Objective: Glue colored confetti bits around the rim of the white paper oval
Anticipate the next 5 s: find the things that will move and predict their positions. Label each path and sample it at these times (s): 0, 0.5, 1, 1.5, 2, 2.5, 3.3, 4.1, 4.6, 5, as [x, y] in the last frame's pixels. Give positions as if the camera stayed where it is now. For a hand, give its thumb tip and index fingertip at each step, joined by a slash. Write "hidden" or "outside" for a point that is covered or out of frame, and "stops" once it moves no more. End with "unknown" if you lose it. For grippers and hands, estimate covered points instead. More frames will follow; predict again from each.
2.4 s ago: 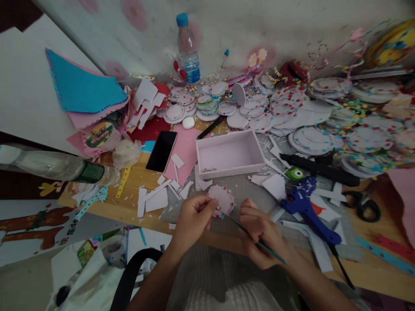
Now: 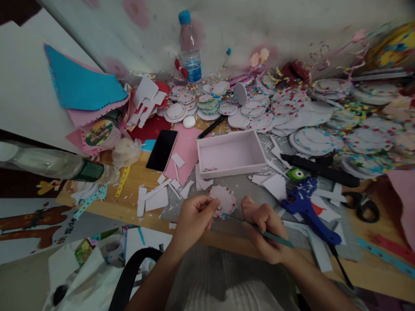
teal tweezers: [263, 233] [265, 235] [261, 239] [260, 238] [261, 238] [261, 238] [259, 240] [269, 232] [278, 223] [285, 217]
left hand: [221, 198]/[219, 211] [221, 198]/[217, 212] [221, 199]/[217, 212] [220, 199]/[218, 212] [220, 199]/[217, 211] [220, 198]/[217, 212] [221, 199]/[218, 213] [218, 198]/[216, 212] [211, 204]/[210, 215] [202, 212]/[204, 213]
right hand: [249, 222]/[264, 233] [250, 225]/[266, 236] [245, 231]/[262, 240] [245, 233]/[260, 240] [245, 233]/[260, 239] [244, 232]/[261, 241] [245, 234]/[260, 243] [255, 223]/[272, 231] unknown

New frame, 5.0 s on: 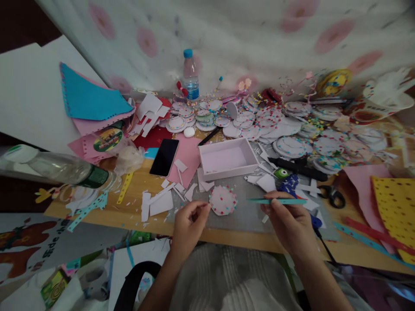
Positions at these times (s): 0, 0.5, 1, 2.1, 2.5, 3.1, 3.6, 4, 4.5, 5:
teal tweezers: [279, 201] [256, 198] [255, 198] [253, 205] [253, 205] [264, 201] [259, 197] [250, 199] stops
left hand: [211, 206]/[211, 209] [221, 216]/[219, 194] [222, 214]/[220, 196] stops
right hand: [272, 201]/[269, 198] [252, 198]/[253, 196] [247, 198]/[250, 200] [244, 204]/[250, 208] [246, 203]/[251, 207] [253, 200]/[257, 201] [252, 198]/[252, 198] [243, 200]/[246, 200] [241, 200]/[245, 201] [245, 200]/[248, 200]

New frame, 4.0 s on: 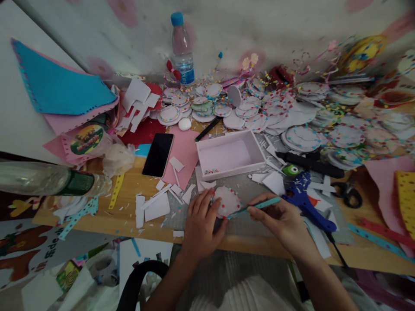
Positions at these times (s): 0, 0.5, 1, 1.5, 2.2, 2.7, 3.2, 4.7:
teal tweezers: [256, 206] [258, 207] [260, 207] [318, 212] hidden hidden hidden [268, 216]
blue hot glue gun: [306, 200] [306, 200] [306, 200] [306, 200] [308, 205] [388, 224] [368, 215] [368, 215]
left hand: [223, 217]/[222, 201] [223, 218]/[222, 202] [223, 218]/[222, 202] [221, 222]/[222, 200] [186, 222]/[188, 210] [158, 198]/[157, 188] [168, 151]/[152, 144] [168, 151]/[153, 140]
right hand: [248, 209]/[251, 208] [246, 208]/[250, 208] [251, 208]/[254, 207] [325, 202]/[305, 211] [297, 206]/[301, 194] [347, 217]/[360, 213] unknown

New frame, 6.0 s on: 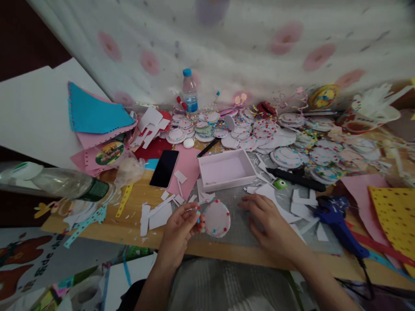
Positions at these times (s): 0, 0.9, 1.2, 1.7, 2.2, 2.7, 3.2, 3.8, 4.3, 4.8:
white paper oval with confetti rim: [215, 219] [224, 218] [225, 218] [224, 218] [224, 218] [225, 223] [225, 224] [225, 226] [223, 222] [224, 220]
left hand: [201, 213]/[198, 206] [211, 212]/[211, 208] [211, 212]/[213, 215] [217, 211]/[216, 216] [218, 211]/[217, 216] [217, 212]/[217, 218] [217, 213]/[217, 219] [218, 214]/[219, 222] [213, 210]/[213, 213] [215, 213]/[213, 217]
right hand: [255, 218]/[240, 208] [236, 214]/[235, 216] [237, 215]/[237, 218] [237, 213]/[236, 217] [237, 213]/[237, 215] [236, 214]/[236, 210] [235, 213]/[236, 215] [233, 216]/[232, 212] [235, 214]/[235, 218] [235, 214]/[240, 223]

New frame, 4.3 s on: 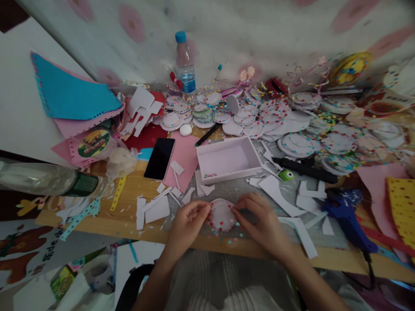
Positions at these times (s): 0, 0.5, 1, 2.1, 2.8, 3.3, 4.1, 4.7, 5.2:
left hand: [212, 206]/[212, 208] [213, 210]/[211, 212] [211, 205]/[210, 207] [214, 212]/[212, 213] [216, 214]/[216, 215] [218, 216]/[218, 216] [215, 210]/[214, 207] [218, 213]/[214, 217] [216, 213]/[217, 214]
right hand: [235, 209]/[235, 214] [236, 210]/[240, 219] [233, 215]/[236, 225] [236, 212]/[239, 219] [233, 210]/[230, 210] [234, 212]/[231, 214] [234, 212]/[233, 216] [233, 213]/[233, 219] [233, 209]/[234, 213]

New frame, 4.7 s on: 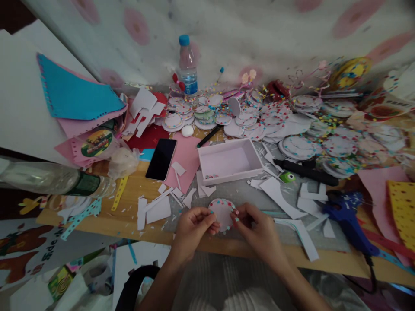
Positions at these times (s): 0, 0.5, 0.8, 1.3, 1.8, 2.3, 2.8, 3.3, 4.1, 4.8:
left hand: [220, 214]/[215, 218] [218, 214]/[218, 215] [221, 215]/[219, 221] [210, 205]/[209, 205] [222, 201]/[220, 195] [218, 200]/[220, 200] [218, 202]/[220, 204] [216, 201]/[218, 207] [214, 201]/[216, 201] [214, 202]/[214, 201]
right hand: [234, 214]/[235, 220] [234, 210]/[236, 214] [234, 209]/[235, 211] [236, 211]/[234, 219] [233, 212]/[236, 226] stops

